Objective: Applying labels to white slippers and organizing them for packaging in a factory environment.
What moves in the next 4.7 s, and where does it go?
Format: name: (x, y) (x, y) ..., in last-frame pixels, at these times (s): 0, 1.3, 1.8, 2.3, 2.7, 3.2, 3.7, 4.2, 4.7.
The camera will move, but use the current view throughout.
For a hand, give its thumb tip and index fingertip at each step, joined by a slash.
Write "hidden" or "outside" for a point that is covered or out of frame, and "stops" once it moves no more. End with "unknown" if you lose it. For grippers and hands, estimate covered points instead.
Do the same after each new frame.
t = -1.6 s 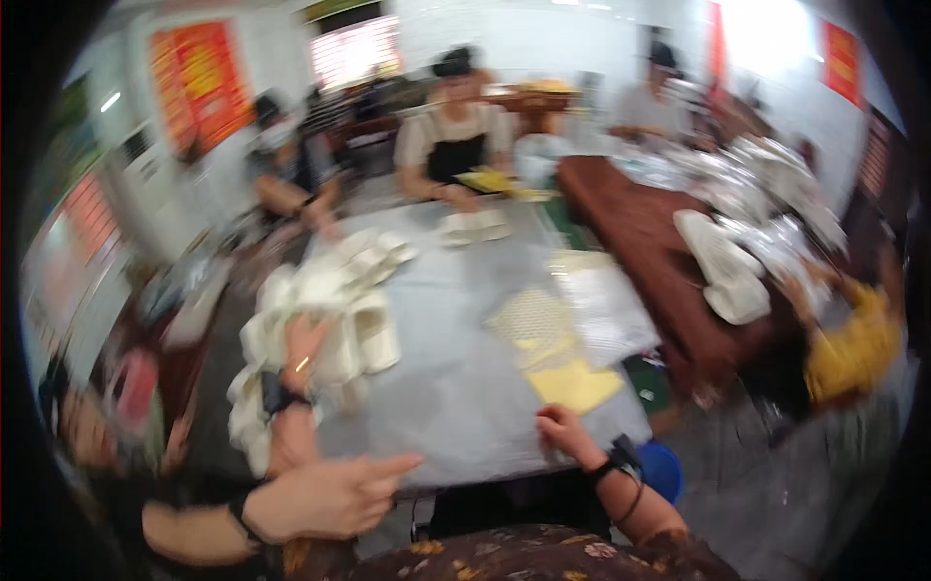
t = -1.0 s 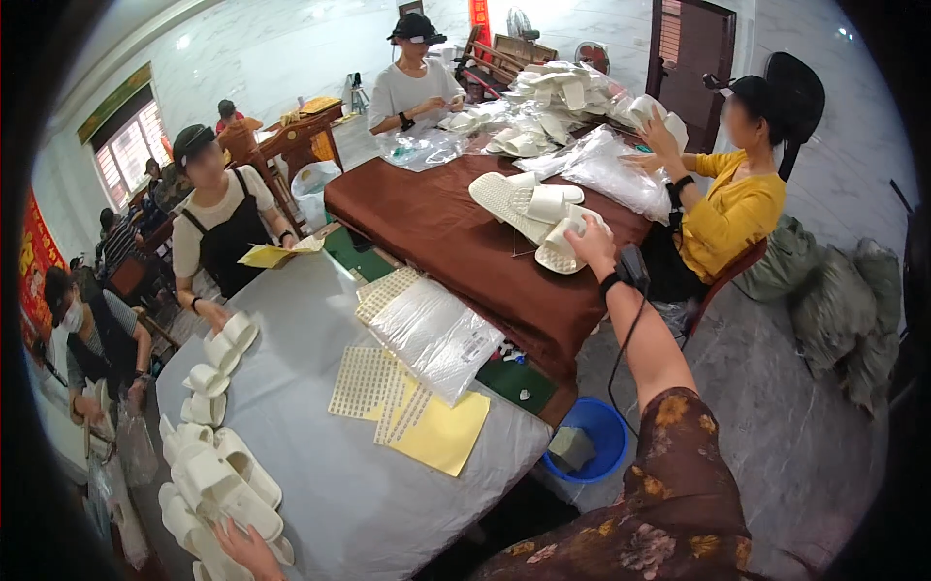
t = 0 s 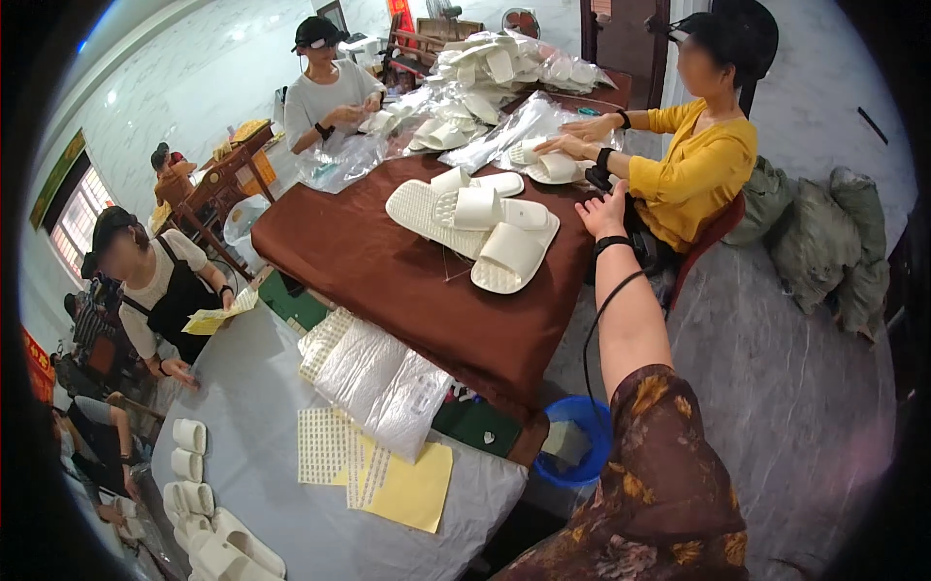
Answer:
bundle of clear plastic bags: (521, 134) (521, 134) (521, 134) (489, 313) (468, 339) outside hidden hidden hidden
left hand: outside outside/(364, 579) outside/(364, 575) (377, 578)/(354, 569) (373, 571)/(343, 556) outside/(269, 565) unknown
right hand: (628, 178)/(606, 194) (651, 176)/(632, 200) (659, 130)/(625, 161) (575, 270)/(561, 274) (555, 311)/(541, 284) (325, 559)/(320, 545) unknown

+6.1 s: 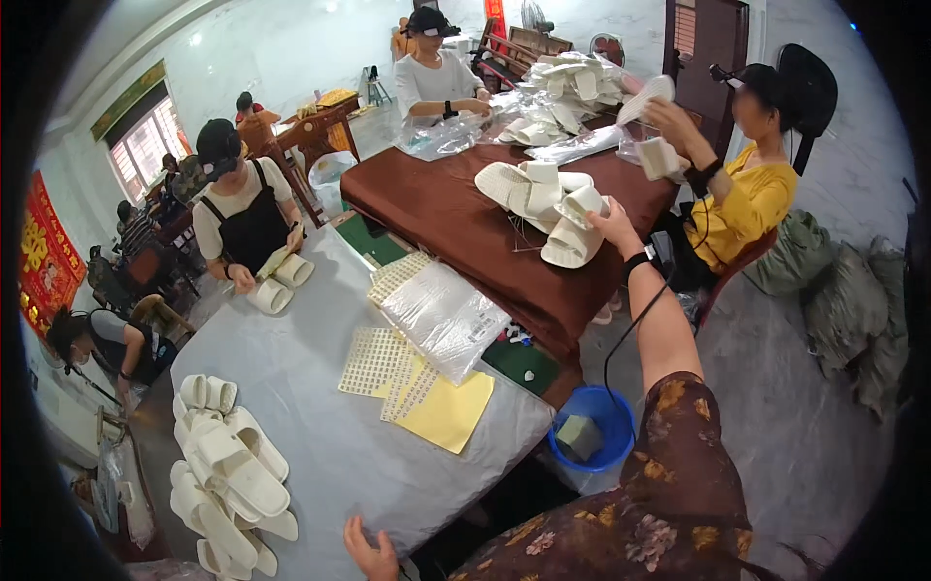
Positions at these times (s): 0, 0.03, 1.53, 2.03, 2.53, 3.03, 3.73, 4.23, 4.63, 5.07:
white slipper: (572, 244) (574, 242) (348, 517) (349, 503) (336, 486) stops
white slipper: (585, 208) (586, 207) (377, 476) (371, 467) (366, 455) stops
left hand: (382, 532)/(356, 515) (382, 530)/(356, 514) (360, 527)/(334, 517) (385, 516)/(343, 507) (412, 494)/(386, 475) unknown
right hand: (585, 215)/(605, 198) (585, 214)/(604, 197) (418, 459)/(412, 436) (415, 454)/(406, 431) (389, 428)/(380, 420) (401, 459)/(395, 460) (400, 456)/(396, 458) (400, 457)/(396, 458) (390, 443)/(385, 442) (391, 449)/(387, 448)

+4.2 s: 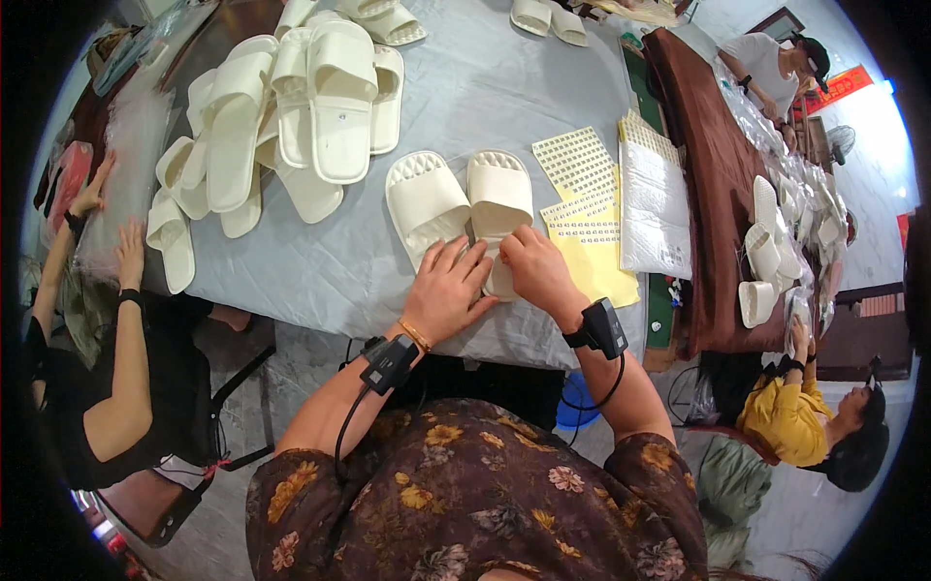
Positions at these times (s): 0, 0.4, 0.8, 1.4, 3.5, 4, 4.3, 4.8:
white slipper: hidden hidden hidden hidden (717, 241) (730, 259) (676, 215) (425, 246)
white slipper: hidden hidden hidden hidden (737, 296) (712, 292) (634, 244) (507, 246)
left hand: (493, 298)/(488, 259) (494, 298)/(489, 261) (494, 299)/(490, 261) (495, 299)/(491, 260) (375, 280)/(365, 249) (390, 283)/(381, 255) (454, 312)/(446, 265) (415, 257)/(380, 210)
right hand: (512, 259)/(509, 255) (523, 238)/(520, 233) (513, 243)/(513, 238) (508, 234)/(516, 229) (740, 287)/(761, 280) (733, 267)/(728, 262) (673, 260)/(670, 243) (526, 274)/(535, 252)

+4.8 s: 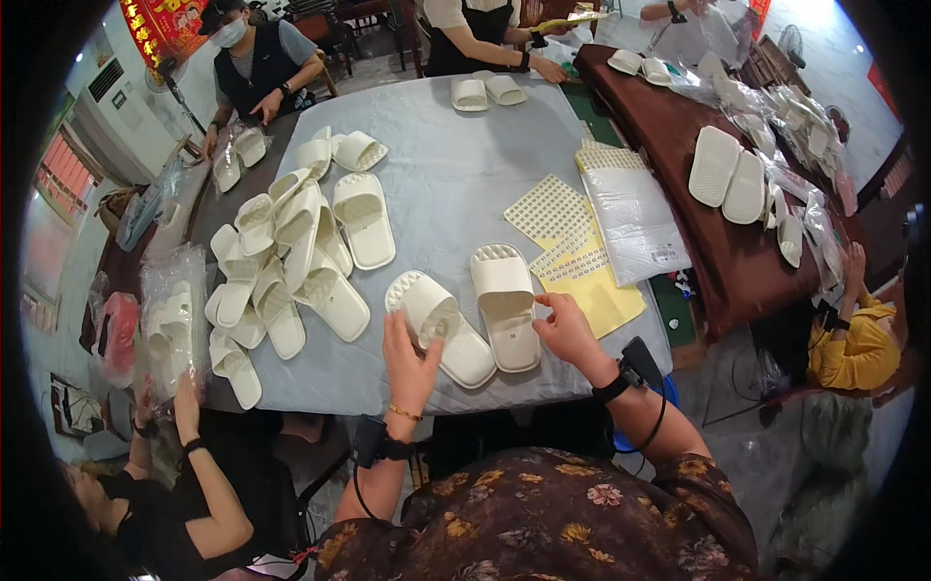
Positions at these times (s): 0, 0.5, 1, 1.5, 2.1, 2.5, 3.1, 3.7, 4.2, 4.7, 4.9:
white slipper: (441, 328) (444, 313) (437, 304) stops
left hand: (435, 340)/(396, 311) (446, 333)/(424, 293) (504, 355)/(490, 324) (507, 354)/(492, 323) stops
right hand: (532, 324)/(537, 302) (526, 292)/(526, 267) (516, 329)/(513, 324) (522, 326)/(516, 322) (528, 326)/(516, 324) (528, 326)/(520, 322) (517, 324)/(518, 320) stops

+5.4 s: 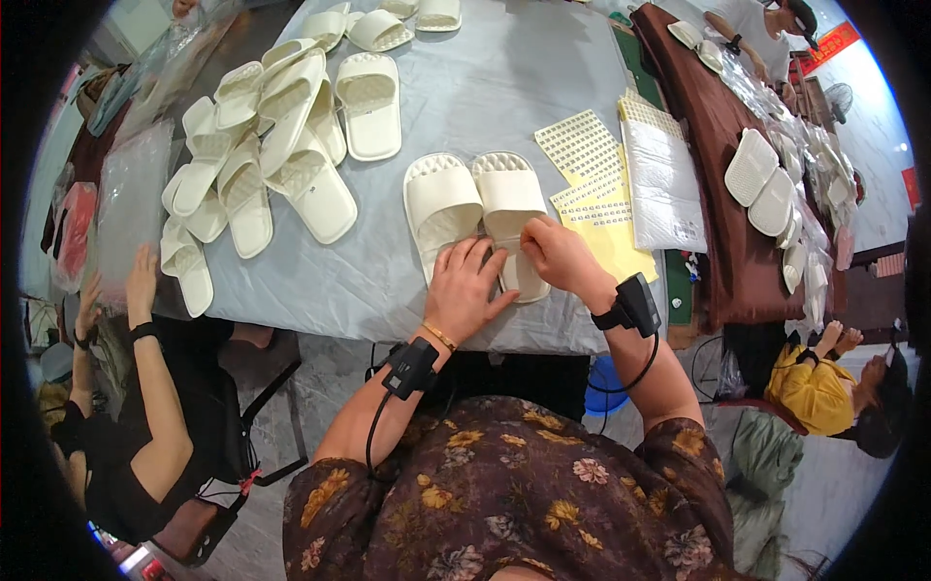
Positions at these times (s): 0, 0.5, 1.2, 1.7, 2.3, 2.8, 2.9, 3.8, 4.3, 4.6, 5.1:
white slipper: (442, 215) (442, 215) (442, 215) (443, 215) (280, 103) (254, 129) stops
white slipper: (512, 219) (512, 219) (512, 219) (510, 223) (315, 94) (324, 72) stops
white slipper: (772, 202) (772, 202) (772, 202) (772, 202) (772, 202) (772, 202) (762, 199) (768, 93) (526, 262) (527, 267) (494, 280)
white slipper: hidden hidden hidden hidden hidden hidden hidden (739, 207) (454, 226) (453, 222) (440, 235)
right hand: (526, 243)/(529, 241) (523, 237)/(528, 233) (538, 267)/(542, 260) (542, 264)/(545, 257) (544, 256)/(542, 249) (759, 242)/(759, 246) (750, 222)/(749, 228) (795, 196)/(792, 180) (593, 221)/(574, 215) (589, 226)/(574, 201) (540, 236)/(559, 205)

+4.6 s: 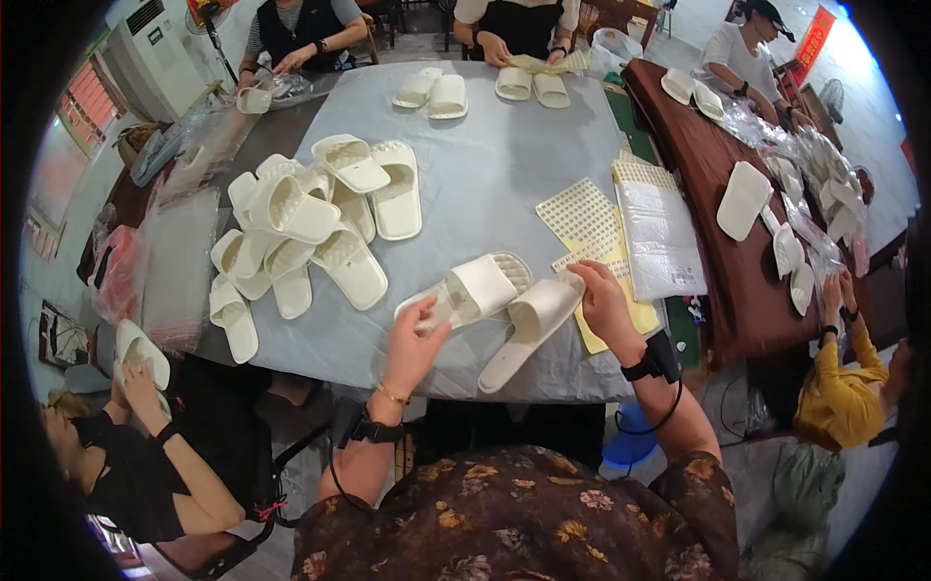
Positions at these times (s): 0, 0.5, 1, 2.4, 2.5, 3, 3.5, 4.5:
white slipper: (532, 328) (507, 342) (522, 324) (515, 293) stops
left hand: (447, 326)/(436, 300) (449, 332)/(428, 307) (463, 348)/(442, 314) (514, 351)/(505, 316) (514, 350)/(506, 315) (514, 351)/(506, 316) (515, 350)/(508, 315) (503, 350)/(499, 315)
right hand: (588, 287)/(572, 266) (546, 301)/(563, 271) (539, 319)/(551, 292) (533, 337)/(530, 331) (533, 337)/(530, 330) (536, 338)/(531, 328) (536, 338)/(532, 329) (590, 333)/(592, 330)

